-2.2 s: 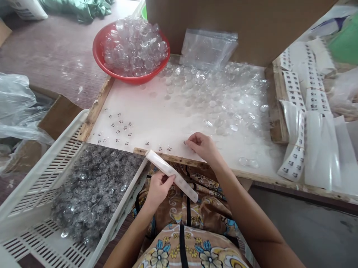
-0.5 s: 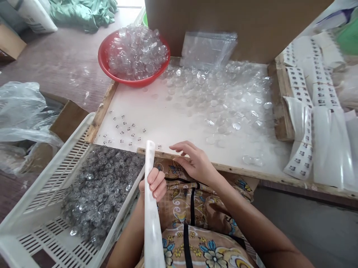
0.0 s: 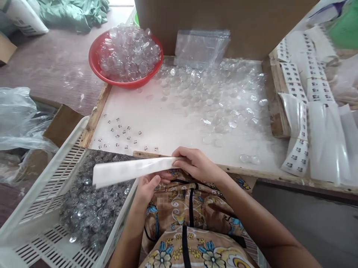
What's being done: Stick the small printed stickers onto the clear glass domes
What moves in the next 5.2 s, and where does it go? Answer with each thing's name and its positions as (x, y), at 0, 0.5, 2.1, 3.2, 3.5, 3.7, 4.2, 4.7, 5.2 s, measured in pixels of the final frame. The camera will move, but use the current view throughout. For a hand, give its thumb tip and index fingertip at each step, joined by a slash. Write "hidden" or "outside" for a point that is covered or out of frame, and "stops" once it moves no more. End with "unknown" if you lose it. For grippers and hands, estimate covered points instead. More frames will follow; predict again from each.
white sticker backing strips: (137, 169) (147, 165) (159, 162) (140, 165) stops
small printed sticker: hidden hidden hidden hidden (180, 162) (191, 143) (185, 142) (174, 145) (174, 145)
left hand: (160, 177)/(165, 171) (165, 168)/(165, 161) (170, 162)/(166, 155) (162, 163)/(159, 157) stops
right hand: (174, 163)/(173, 164) (177, 165)/(178, 167) (245, 147)/(242, 137) (190, 149)/(188, 147) (185, 158)/(184, 161) (191, 143)/(193, 145) (187, 142)/(187, 143) (194, 133)/(189, 127) (191, 132)/(186, 126)

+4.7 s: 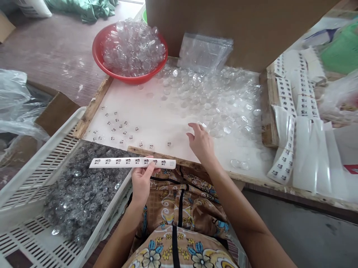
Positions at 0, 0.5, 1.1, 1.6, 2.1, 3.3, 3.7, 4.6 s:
small printed sticker: hidden hidden hidden (165, 160) (185, 145) (160, 142) stops
right hand: (189, 134)/(186, 128) (186, 133)/(182, 126) (185, 139)/(181, 132) (168, 162)/(165, 163) (187, 143)/(188, 144) (198, 144)/(195, 141) (195, 143)/(195, 140) (198, 150)/(198, 146)

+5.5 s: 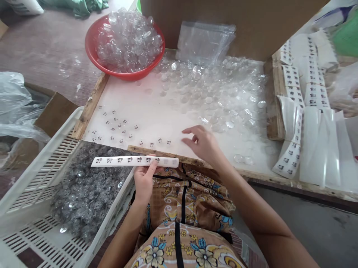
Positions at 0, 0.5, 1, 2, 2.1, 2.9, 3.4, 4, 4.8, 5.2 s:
white sticker backing strips: (135, 161) (138, 162) (139, 160) (141, 159) (145, 160) (146, 158) (146, 160) (147, 161) (148, 161) (151, 159)
small printed sticker: hidden (162, 163) (187, 140) (175, 139) (175, 139) (175, 139) (175, 139) (175, 139) hidden hidden
small printed sticker: hidden hidden hidden hidden hidden hidden (164, 165) (196, 144) (176, 146) (176, 146)
left hand: (156, 161)/(154, 156) (152, 161)/(157, 157) (152, 160)/(157, 157) (148, 161)/(149, 153) (147, 161)/(149, 155) (153, 164)/(147, 151) (155, 162)/(155, 157) (153, 161)/(152, 154) (154, 162)/(154, 159) (157, 161)/(158, 158)
right hand: (181, 141)/(180, 136) (166, 161)/(165, 164) (190, 139)/(190, 141) (162, 162)/(159, 162) (164, 161)/(161, 160) (165, 166)/(161, 162) (167, 165)/(165, 167) (197, 144)/(200, 146) (191, 135)/(186, 132) (165, 161)/(162, 156)

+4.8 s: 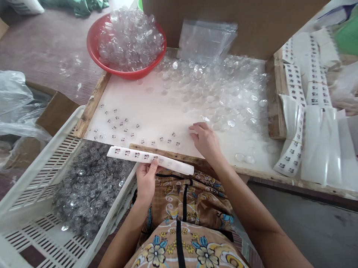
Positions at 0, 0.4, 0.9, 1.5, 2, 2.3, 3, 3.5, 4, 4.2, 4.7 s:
white sticker backing strips: (150, 159) (153, 157) (156, 158) (156, 158) (155, 158) (157, 158) (159, 160) (163, 160) stops
small printed sticker: hidden (161, 157) (187, 140) (193, 135) (181, 141) (181, 141) (181, 141) (181, 141) (181, 141) (181, 141) hidden
small printed sticker: hidden hidden hidden hidden hidden hidden hidden (162, 158) (199, 137) (198, 139) (183, 135)
left hand: (156, 160)/(156, 157) (160, 159)/(161, 156) (154, 159)/(159, 158) (155, 158)/(160, 158) (154, 159)/(158, 159) (156, 158)/(161, 159) (158, 160)/(162, 161) (171, 166)/(171, 165) stops
right hand: (194, 134)/(189, 130) (168, 158)/(164, 154) (188, 141)/(189, 143) (195, 136)/(194, 136) (208, 137)/(206, 134) (199, 140)/(197, 135) (193, 141)/(194, 136) (165, 158)/(163, 159) (200, 136)/(202, 139) (199, 139)/(201, 141) (186, 137)/(184, 134)

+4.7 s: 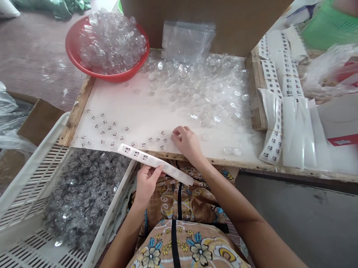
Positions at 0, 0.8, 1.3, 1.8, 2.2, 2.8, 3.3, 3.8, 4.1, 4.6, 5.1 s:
small printed sticker: hidden hidden hidden hidden hidden (148, 160) (149, 159) (176, 128) (176, 128) (170, 126) (168, 127)
right hand: (175, 137)/(173, 134) (187, 136)/(185, 131) (191, 138)/(187, 134) (178, 136)/(175, 128) (179, 132)/(178, 124) (152, 159)/(151, 161) (152, 162)/(149, 164) (176, 125)/(181, 126) (176, 127)/(180, 129) (171, 124)/(170, 119) (145, 155)/(145, 159)

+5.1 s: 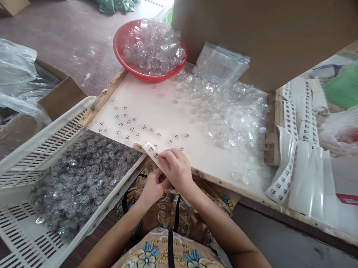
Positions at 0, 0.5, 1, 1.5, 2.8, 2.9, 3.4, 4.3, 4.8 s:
small printed sticker: (156, 155) (158, 159) (194, 148) (179, 149) hidden hidden hidden hidden hidden
right hand: (161, 156)/(159, 159) (162, 160)/(160, 163) (196, 147)/(197, 150) (189, 143)/(191, 138) (205, 141)/(201, 131) (205, 141)/(200, 131) (192, 141)/(189, 136) (179, 132)/(178, 121) (181, 128)/(177, 123)

